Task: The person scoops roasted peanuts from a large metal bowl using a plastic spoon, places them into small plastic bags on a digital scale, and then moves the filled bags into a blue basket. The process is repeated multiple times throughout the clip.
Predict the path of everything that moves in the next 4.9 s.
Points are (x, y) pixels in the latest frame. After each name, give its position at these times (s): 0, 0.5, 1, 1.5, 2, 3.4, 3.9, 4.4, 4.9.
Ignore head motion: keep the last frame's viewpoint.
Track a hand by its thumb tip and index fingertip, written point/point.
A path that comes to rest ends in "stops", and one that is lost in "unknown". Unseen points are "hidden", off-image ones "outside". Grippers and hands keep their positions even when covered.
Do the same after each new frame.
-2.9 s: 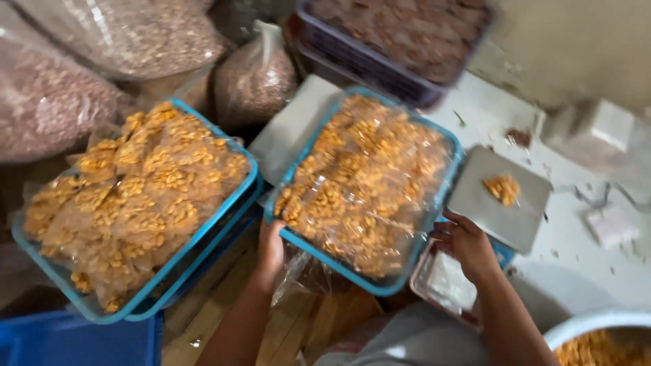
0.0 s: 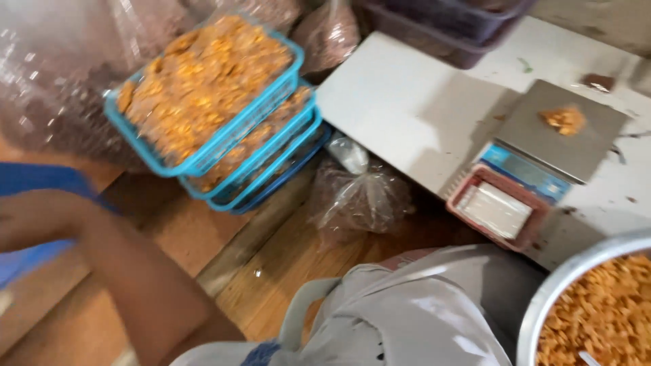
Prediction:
blue plastic basket: (36, 219) (319, 31) (424, 119) (413, 113) (431, 107) stops
large metal bowl of peanuts: (600, 310) (600, 310) (600, 310) (600, 310) (600, 310) outside outside outside outside
white plastic spoon: (590, 360) (590, 360) (590, 360) outside outside outside outside outside outside
left hand: outside (250, 126)/(234, 152) (405, 181)/(417, 169) (378, 212)/(399, 176) (605, 241)/(646, 205) (611, 258)/(605, 257) (632, 234)/(645, 220) (608, 223)/(617, 217) (579, 232)/(587, 224)

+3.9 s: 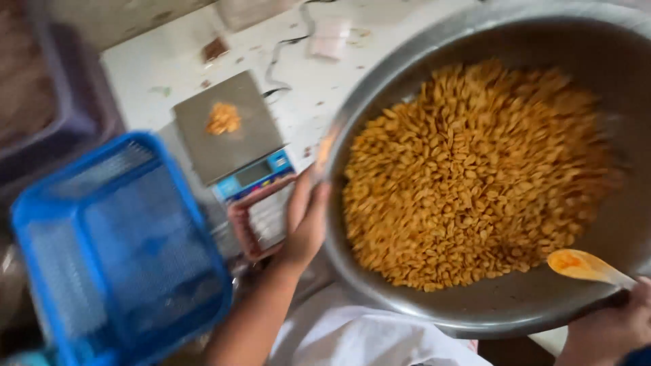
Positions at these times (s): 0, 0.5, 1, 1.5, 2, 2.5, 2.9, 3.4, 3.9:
large metal bowl of peanuts: (498, 168) (471, 201) (486, 191) (459, 189) stops
white plastic spoon: (597, 270) (578, 277) (588, 262) (558, 244) (463, 226) (477, 207) (472, 204) (536, 202) (502, 213)
small clear peanut bag: (223, 119) (223, 119) (223, 119) (223, 119) (223, 119) (223, 119) (223, 119) (223, 119) (314, 162)
small clear peanut bag: hidden hidden hidden (283, 218) (279, 212) (406, 234) (412, 232) (243, 166) (218, 146)
left hand: (324, 190)/(320, 167) (316, 178)/(317, 162) (318, 192)/(316, 177) (276, 238)/(285, 221) (270, 207)/(280, 202) (412, 248)/(400, 242) (413, 252)/(418, 219) (258, 170)/(260, 160) (303, 155)/(296, 138)
right hand: (637, 283)/(629, 273) (604, 274)/(609, 279) (619, 261)/(625, 271) (575, 241)/(574, 240) (486, 218)/(486, 222) (507, 208)/(502, 213) (504, 195)/(505, 199) (569, 207)/(557, 212) (535, 211)/(536, 211)

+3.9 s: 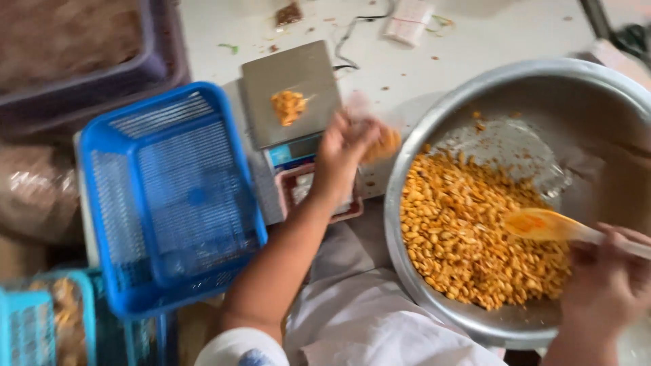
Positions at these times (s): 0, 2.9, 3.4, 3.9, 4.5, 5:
white plastic spoon: (570, 230) hidden hidden (493, 254) (521, 231) (544, 225)
small clear peanut bag: (376, 140) (209, 128) (225, 127) stops
small clear peanut bag: (289, 106) (194, 133) (207, 129) stops
small clear peanut bag: hidden hidden hidden (319, 182) (432, 234) (460, 233)
left hand: (371, 130)/(367, 112) (236, 145)/(214, 125) (257, 155)/(239, 125) (308, 203)/(316, 186) (434, 243)/(435, 236) (450, 253)/(463, 226)

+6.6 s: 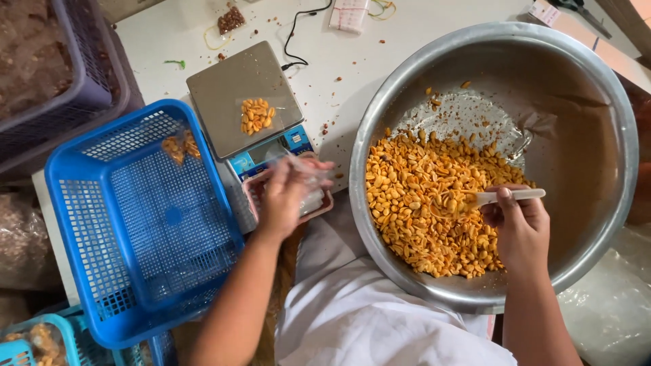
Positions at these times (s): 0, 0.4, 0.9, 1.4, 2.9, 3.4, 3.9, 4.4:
white plastic spoon: (483, 199) (507, 183) (498, 175) (529, 201) (531, 194) (508, 203) (485, 211) (462, 220)
small clear peanut bag: (258, 115) (258, 115) (258, 115) (258, 115) (258, 115) (169, 127) (163, 149) (160, 151)
small clear peanut bag: (303, 173) (424, 210) (425, 215) (242, 105) hidden (161, 131) (148, 156) (145, 156)
left hand: (305, 172)/(317, 173) (431, 226)/(429, 217) (427, 229)/(435, 206) (268, 112)/(264, 99) (264, 128)/(268, 113) (172, 116)/(142, 112) (198, 145)/(156, 128) (292, 208)/(300, 191)
right hand: (502, 192)/(494, 192) (529, 184)/(518, 188) (527, 169)/(517, 171) (558, 195)/(548, 196) (562, 205)/(557, 189) unknown

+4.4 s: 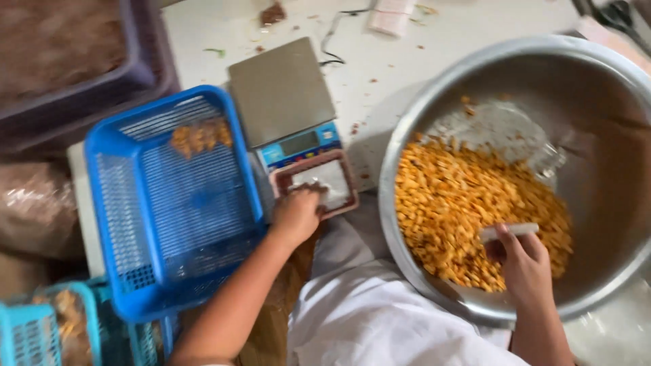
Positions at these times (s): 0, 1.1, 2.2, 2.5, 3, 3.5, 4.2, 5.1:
white plastic spoon: (490, 235) (542, 204) (488, 221) (497, 213) (510, 210) (548, 196) (543, 217) (559, 211)
small clear peanut bag: (320, 183) (457, 225) (286, 109) (286, 109) (286, 109) (286, 109) (288, 108) (446, 238)
small clear peanut bag: hidden hidden (320, 186) (372, 191) (454, 219) (457, 216) (283, 86) (283, 86)
left hand: (316, 206)/(325, 191) (452, 240)/(464, 217) (312, 203)/(318, 190) (379, 193)/(385, 193) (447, 238)/(452, 217) (450, 232)/(461, 208) (306, 123)/(304, 113) (448, 240)/(460, 229)
right hand: (501, 225)/(494, 231) (573, 205)/(563, 202) (503, 215)/(492, 215) (519, 206)/(509, 206) (532, 222)/(521, 216) (582, 192)/(571, 193) (571, 215)/(562, 214) (606, 215)/(591, 211)

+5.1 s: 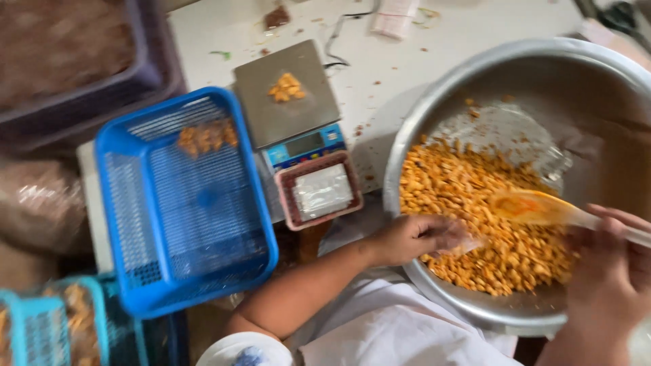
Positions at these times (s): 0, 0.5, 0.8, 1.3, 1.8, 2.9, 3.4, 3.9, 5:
white plastic spoon: (565, 215) (570, 222) (571, 228) (554, 227) (562, 220) (575, 226) hidden hidden (514, 222)
small clear peanut bag: (450, 240) (342, 165) (282, 123) (282, 123) (282, 123) (277, 122) (191, 115) (188, 144) (191, 146)
small clear peanut bag: (287, 88) (284, 86) (382, 153) (463, 241) (459, 230) (278, 112) (178, 110) (165, 150) (177, 155)
left hand: (451, 241)/(463, 231) (313, 128)/(299, 94) (364, 133)/(364, 115) (450, 264)/(471, 214) (449, 258)/(463, 198) (293, 116)/(287, 98) (180, 113)/(185, 111) (200, 140)/(166, 129) (432, 223)/(433, 224)
right hand: (613, 219)/(597, 214) (624, 230)/(601, 222) (610, 232)/(598, 229) (588, 229)/(583, 224) (597, 221)/(589, 219) (624, 239)/(609, 224) unknown

